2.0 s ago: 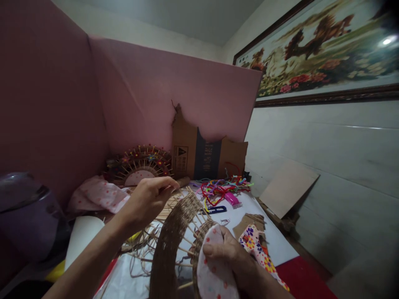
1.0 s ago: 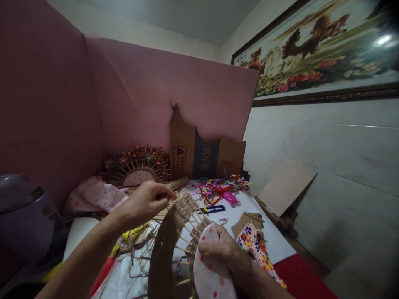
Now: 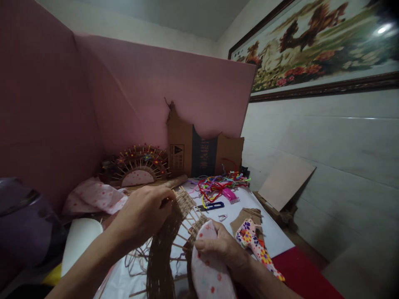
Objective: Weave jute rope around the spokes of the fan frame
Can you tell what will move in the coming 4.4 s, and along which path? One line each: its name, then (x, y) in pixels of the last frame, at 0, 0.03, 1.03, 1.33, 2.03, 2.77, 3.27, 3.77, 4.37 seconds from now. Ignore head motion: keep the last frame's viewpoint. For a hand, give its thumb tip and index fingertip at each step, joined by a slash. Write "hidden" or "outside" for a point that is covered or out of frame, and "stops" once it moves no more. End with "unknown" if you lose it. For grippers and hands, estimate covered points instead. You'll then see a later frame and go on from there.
woven fan frame with pink dotted center: (184, 249) (184, 249) (189, 250) (189, 252) (188, 262) (188, 262) (188, 263) (190, 259) (190, 258)
jute rope strand: (138, 256) (138, 256) (139, 248) (141, 246) (143, 263) (141, 260) (135, 265) (140, 268) (144, 263)
left hand: (168, 202)/(174, 205) (168, 202)/(173, 205) (168, 198)/(174, 199) (171, 203)/(174, 202) (167, 205)/(171, 207) (153, 220)/(161, 215) (155, 227)/(161, 221) (154, 229)/(162, 223) (153, 230)/(157, 228)
right hand: (199, 245)/(195, 231) (199, 245)/(195, 231) (204, 240)/(206, 234) (203, 237)/(207, 232) (201, 236)/(205, 230) (201, 235)/(205, 230) (201, 234)/(206, 231) (203, 228)/(208, 225) (204, 227)/(209, 224)

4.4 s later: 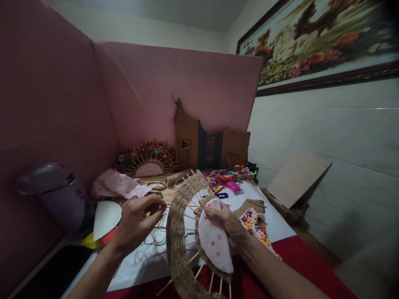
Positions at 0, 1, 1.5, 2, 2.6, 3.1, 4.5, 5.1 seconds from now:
woven fan frame with pink dotted center: (194, 233) (195, 231) (196, 233) (197, 231) (197, 230) (198, 227) (204, 222) (204, 222)
jute rope strand: (156, 233) (156, 233) (148, 237) (147, 238) (159, 235) (163, 237) (158, 240) (157, 254)
left hand: (162, 208)/(166, 208) (167, 210)/(171, 210) (168, 214)/(171, 210) (170, 219)/(171, 219) (170, 214)/(171, 219) (172, 219)/(171, 226) (175, 224)/(177, 224) (168, 232)/(174, 227)
right hand: (206, 209)/(211, 207) (209, 205)/(214, 206) (210, 205)/(215, 207) (211, 202)/(216, 203) (211, 202)/(216, 202) (212, 200)/(216, 201) (219, 197)/(220, 198) (220, 197)/(220, 199)

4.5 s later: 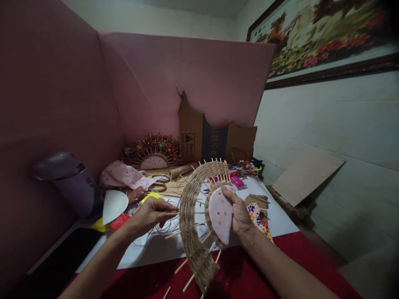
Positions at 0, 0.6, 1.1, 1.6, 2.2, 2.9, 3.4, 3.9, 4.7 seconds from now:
jute rope strand: (161, 228) (160, 240) (164, 219) (161, 223) (160, 225) (160, 231) (160, 234) stops
left hand: (177, 214)/(179, 214) (171, 220)/(176, 216) (171, 229)/(175, 227) (170, 242)/(177, 234) (176, 239)/(183, 232) (182, 252)/(191, 242) (183, 254)/(190, 255) (184, 257)/(186, 270) (177, 281)/(186, 263)

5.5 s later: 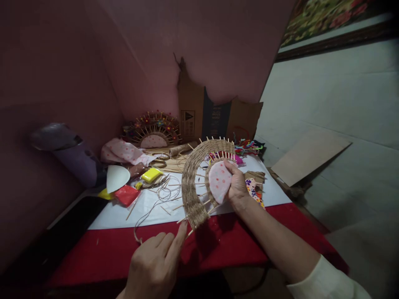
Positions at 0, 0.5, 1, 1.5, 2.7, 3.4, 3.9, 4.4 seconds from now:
jute rope strand: (159, 201) (158, 201) (158, 201) (156, 201) (164, 211) (164, 196) (169, 193) (166, 195)
left hand: (174, 243)/(186, 224) (180, 241)/(190, 228) (180, 242)/(186, 231) (181, 232)/(187, 228) (179, 210)/(172, 228) (174, 216)/(179, 216) (172, 205)/(171, 210) (174, 208)/(177, 206)

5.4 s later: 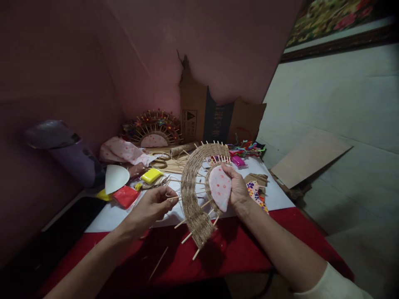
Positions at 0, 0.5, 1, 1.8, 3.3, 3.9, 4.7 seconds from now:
woven fan frame with pink dotted center: (206, 189) (205, 188) (205, 190) hidden (200, 197) (200, 199) (199, 201)
jute rope strand: (173, 199) (172, 197) (172, 200) (171, 205) (160, 202) (157, 197) (158, 197)
left hand: (180, 198)/(176, 201) (176, 194)/(169, 200) (173, 192)/(167, 199) (175, 191)/(175, 195) (172, 182)/(165, 188) (172, 175)/(166, 183) (173, 176)/(166, 180)

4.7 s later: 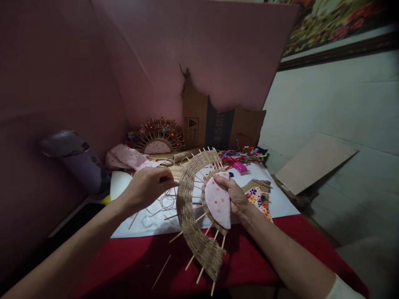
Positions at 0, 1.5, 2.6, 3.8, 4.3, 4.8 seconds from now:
woven fan frame with pink dotted center: (202, 208) (200, 213) (198, 214) stops
left hand: (177, 183)/(170, 186) (172, 180)/(160, 185) (179, 176)/(178, 178) (181, 167)/(173, 174) (180, 165)/(173, 167) (182, 166)/(178, 167)
right hand: (214, 178)/(216, 179) (211, 183)/(212, 186) (208, 185)/(211, 187) (208, 188)/(211, 188) (206, 189)/(209, 190) (205, 190)/(207, 189)

